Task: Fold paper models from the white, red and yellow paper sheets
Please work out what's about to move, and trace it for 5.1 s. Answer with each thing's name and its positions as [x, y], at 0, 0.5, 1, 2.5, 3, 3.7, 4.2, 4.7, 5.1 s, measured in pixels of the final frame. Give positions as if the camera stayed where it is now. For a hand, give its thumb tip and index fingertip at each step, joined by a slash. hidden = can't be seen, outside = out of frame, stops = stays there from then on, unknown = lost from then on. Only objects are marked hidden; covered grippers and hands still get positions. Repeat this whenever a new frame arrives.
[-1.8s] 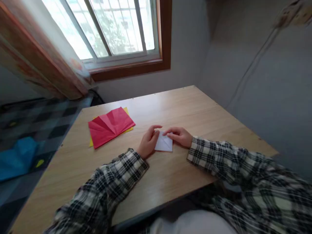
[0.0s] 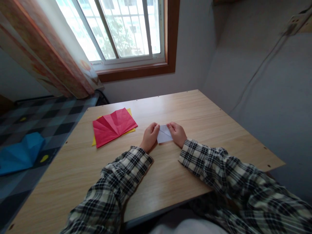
white folded paper: [164, 134] [162, 130] [162, 129] [164, 124] [161, 126] [161, 124] stops
left hand: [160, 125]/[159, 131] [157, 123]/[157, 128] [156, 123]/[156, 129] [165, 128]/[164, 129] [162, 126]/[164, 131] [165, 129]/[165, 128] [166, 129]/[165, 129] [162, 125]/[164, 128] [160, 123]/[163, 127]
right hand: [167, 123]/[168, 131] [165, 124]/[166, 132] [166, 124]/[167, 133] [170, 120]/[169, 128] [166, 126]/[170, 133] [169, 123]/[168, 124] [168, 127]/[166, 115] [169, 128]/[166, 118] [167, 128]/[164, 123]

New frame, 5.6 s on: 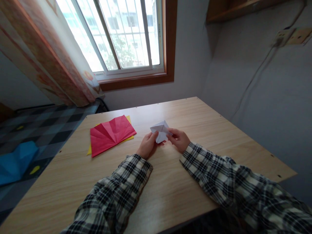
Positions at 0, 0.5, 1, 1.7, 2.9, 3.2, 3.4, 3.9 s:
white folded paper: [160, 131] [161, 132] [161, 133] [161, 132] [163, 136] stops
left hand: [159, 131]/[163, 135] [159, 129]/[163, 139] [158, 130]/[160, 136] [161, 132]/[161, 135] [160, 131]/[161, 137] [160, 132]/[161, 136] [160, 132]/[159, 136] [158, 130]/[157, 136]
right hand: [166, 135]/[162, 131] [168, 139]/[160, 133] [167, 142]/[158, 134] [166, 142]/[158, 134] [161, 140]/[169, 148] [162, 140]/[167, 148] [162, 140]/[167, 148] [162, 141]/[164, 147]

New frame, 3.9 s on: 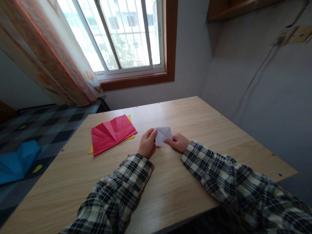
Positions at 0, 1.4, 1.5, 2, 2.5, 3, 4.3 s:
white folded paper: [163, 136] [160, 131] [160, 131] [164, 125] [161, 125] [162, 125] [166, 129]
left hand: [159, 129]/[158, 136] [161, 131]/[162, 130] [160, 131]/[161, 130] [161, 130]/[162, 134] [158, 129]/[159, 134] [156, 127]/[158, 135] [159, 129]/[160, 140]
right hand: [163, 141]/[165, 146] [164, 136]/[171, 145] [165, 135]/[171, 145] [169, 130]/[172, 139] [169, 129]/[169, 137] [168, 131]/[168, 136] [171, 127]/[169, 128]

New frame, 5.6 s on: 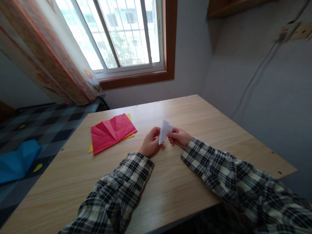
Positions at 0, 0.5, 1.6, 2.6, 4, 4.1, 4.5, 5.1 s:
white folded paper: [165, 130] [166, 127] [163, 127] [167, 131] [164, 135] [164, 135] [167, 141] [167, 142]
left hand: [166, 136]/[164, 133] [163, 132]/[165, 126] [163, 133]/[157, 130] [165, 132]/[166, 136] [164, 132]/[164, 137] [164, 132]/[163, 138] [168, 136]/[166, 142] [169, 137]/[167, 143]
right hand: [166, 135]/[167, 134] [166, 132]/[167, 131] [167, 130]/[167, 129] [169, 128]/[171, 130] [166, 134]/[170, 140] [166, 135]/[170, 141] [166, 132]/[170, 140] [167, 130]/[170, 140]

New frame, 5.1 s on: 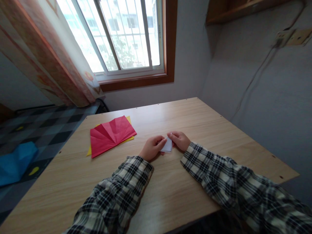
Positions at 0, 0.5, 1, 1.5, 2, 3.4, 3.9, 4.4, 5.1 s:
white folded paper: [167, 145] [169, 140] [168, 134] [167, 131] [167, 129] [169, 131] [168, 132] [164, 133] [163, 133]
left hand: [169, 140]/[166, 147] [166, 137]/[165, 143] [163, 134]/[163, 140] [162, 132]/[162, 140] [160, 131]/[160, 140] [167, 138]/[167, 132] [167, 138]/[167, 132] [162, 134]/[164, 129] [161, 133]/[161, 131]
right hand: [167, 133]/[170, 143] [171, 128]/[173, 138] [168, 131]/[170, 139] [166, 133]/[171, 141] [167, 132]/[169, 139] [165, 135]/[166, 134] [165, 136]/[167, 134] [166, 135]/[169, 130] [166, 137]/[166, 134]

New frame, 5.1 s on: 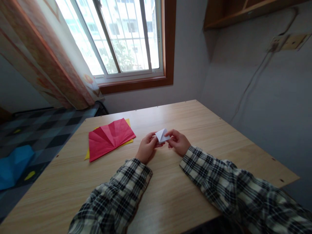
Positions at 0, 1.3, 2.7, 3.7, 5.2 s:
white folded paper: [162, 136] [162, 137] [164, 143] [167, 150] [165, 141]
left hand: [160, 136]/[161, 134] [165, 141]/[161, 136] [168, 143]/[165, 144] [167, 141]/[163, 147] [157, 134]/[157, 139]
right hand: [165, 140]/[166, 137] [165, 138]/[169, 146] [165, 139]/[170, 145] [165, 140]/[168, 145] [169, 132]/[172, 137]

